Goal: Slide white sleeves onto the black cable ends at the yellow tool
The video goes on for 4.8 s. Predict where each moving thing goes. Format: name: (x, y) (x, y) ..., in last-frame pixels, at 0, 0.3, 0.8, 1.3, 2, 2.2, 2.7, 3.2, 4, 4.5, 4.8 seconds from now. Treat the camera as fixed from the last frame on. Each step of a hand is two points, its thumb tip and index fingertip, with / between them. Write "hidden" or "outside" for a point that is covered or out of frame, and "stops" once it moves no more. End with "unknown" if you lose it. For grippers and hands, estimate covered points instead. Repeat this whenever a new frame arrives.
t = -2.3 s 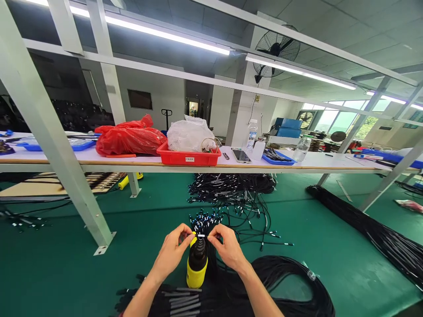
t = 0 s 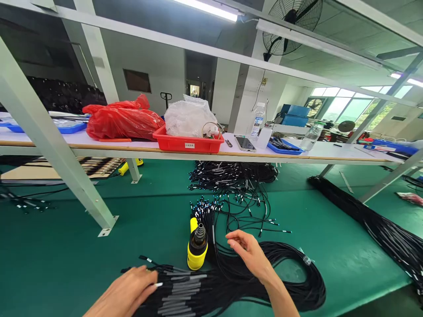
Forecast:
black cable with white sleeve: (159, 284) (200, 257) (203, 240) (201, 226) stops
left hand: (155, 289)/(153, 295) (197, 264)/(198, 269) (190, 241)/(183, 254) (193, 219)/(185, 235) (193, 222)/(189, 231) (193, 223)/(190, 228) (194, 220)/(188, 235) (194, 222)/(191, 228) (191, 220)/(189, 231) (192, 226)/(193, 229) (193, 225)/(196, 226)
right hand: (229, 241)/(226, 239) (207, 265)/(200, 266) (210, 236)/(214, 245) (207, 224)/(210, 231) (208, 225)/(209, 230) (208, 225)/(207, 231) (208, 226)/(206, 230) (209, 225)/(205, 228) (209, 224)/(205, 230) (208, 230)/(206, 233) (209, 225)/(207, 230)

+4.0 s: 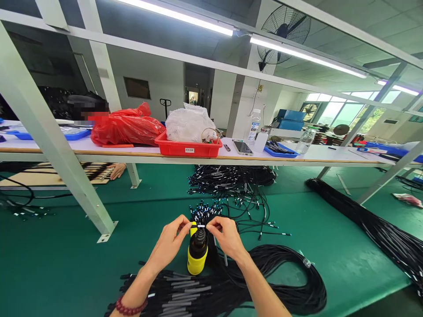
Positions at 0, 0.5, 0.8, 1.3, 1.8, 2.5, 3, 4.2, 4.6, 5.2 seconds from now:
left hand: (192, 222)/(190, 233) (193, 227)/(194, 231) (193, 227)/(196, 228) (193, 225)/(196, 227) (193, 225)/(195, 228) (194, 225)/(197, 226) (194, 225)/(198, 225) (192, 222)/(187, 239) (194, 221)/(190, 236) (195, 224)/(193, 233)

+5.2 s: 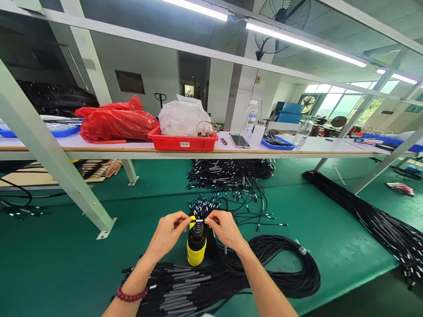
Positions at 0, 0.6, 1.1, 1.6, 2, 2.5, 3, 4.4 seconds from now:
black cable with white sleeve: (200, 221) (198, 222) (198, 219) (199, 220) (199, 228) (199, 238) (200, 240) hidden
left hand: (191, 218)/(190, 227) (189, 217)/(188, 228) (190, 218)/(188, 223) (191, 218)/(189, 223) (191, 222)/(185, 237) (188, 230)/(182, 250) (188, 234)/(181, 257) (144, 289)/(149, 292)
right hand: (207, 219)/(206, 226) (206, 223)/(205, 227) (207, 220)/(206, 223) (207, 222)/(207, 224) (208, 227)/(207, 237) (207, 235)/(208, 248) (207, 235)/(210, 251) (230, 226)/(229, 226)

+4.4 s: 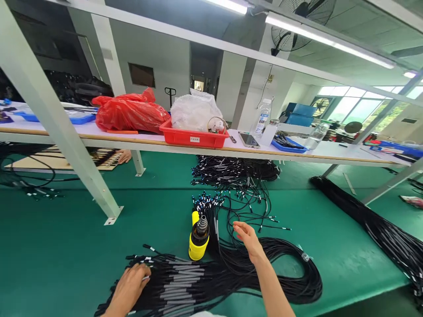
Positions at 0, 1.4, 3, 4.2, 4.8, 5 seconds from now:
black cable with white sleeve: (146, 278) (206, 232) (205, 238) (204, 216) stops
left hand: (147, 276)/(151, 279) (198, 233)/(198, 239) (191, 236)/(189, 248) (199, 212)/(191, 223) (198, 214)/(194, 219) (197, 215)/(194, 217)
right hand: (234, 225)/(233, 224) (213, 229)/(216, 238) (212, 239)/(217, 240) (210, 217)/(215, 219) (210, 217)/(214, 219) (212, 216)/(212, 219)

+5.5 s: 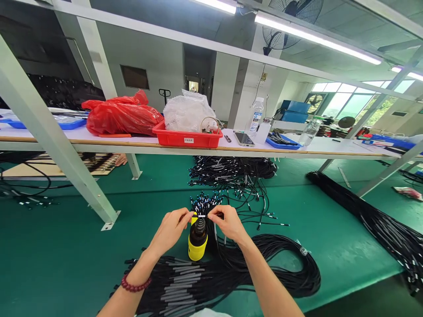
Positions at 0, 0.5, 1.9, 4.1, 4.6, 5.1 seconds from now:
right hand: (209, 215)/(207, 220) (210, 216)/(206, 218) (208, 218)/(206, 226) (223, 229)/(222, 227) (222, 240)/(220, 238) (202, 260)/(194, 248)

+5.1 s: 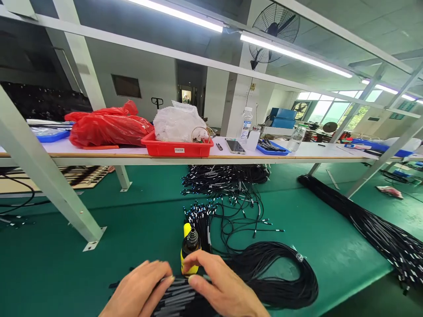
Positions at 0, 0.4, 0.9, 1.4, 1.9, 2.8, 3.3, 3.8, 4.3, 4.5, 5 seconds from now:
black cable with white sleeve: (180, 278) (193, 245) (193, 232) stops
left hand: (178, 276)/(175, 286) (182, 250)/(181, 260) (183, 228)/(177, 247) (185, 227)/(178, 242) (185, 229)/(181, 238) (185, 224)/(181, 242) (185, 228)/(184, 236) (184, 231)/(185, 233) (184, 228)/(180, 239) (184, 229)/(181, 237) (184, 226)/(178, 241)
right hand: (194, 279)/(186, 266) (203, 241)/(206, 248) (200, 230)/(205, 233) (200, 229)/(204, 232) (200, 229)/(202, 232) (203, 229)/(199, 234) (202, 228)/(199, 235) (203, 229)/(200, 233) (201, 229)/(199, 237) stops

